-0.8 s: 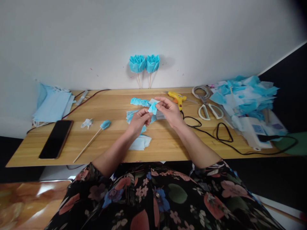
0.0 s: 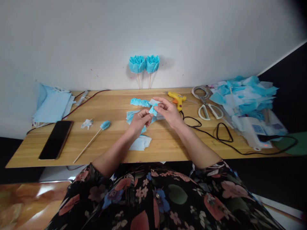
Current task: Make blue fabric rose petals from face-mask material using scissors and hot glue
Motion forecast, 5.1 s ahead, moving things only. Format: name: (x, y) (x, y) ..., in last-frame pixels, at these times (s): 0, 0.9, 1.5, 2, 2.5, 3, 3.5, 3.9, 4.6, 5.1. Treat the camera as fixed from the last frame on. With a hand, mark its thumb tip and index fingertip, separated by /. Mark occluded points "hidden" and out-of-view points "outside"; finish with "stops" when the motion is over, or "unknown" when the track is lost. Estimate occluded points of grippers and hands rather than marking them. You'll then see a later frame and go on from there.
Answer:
right hand: (154, 106)/(152, 99) (160, 100)/(154, 98) (157, 102)/(154, 99) (157, 103)/(154, 99) (152, 110)/(150, 101) (157, 103)/(153, 99) (153, 109)/(151, 100) stops

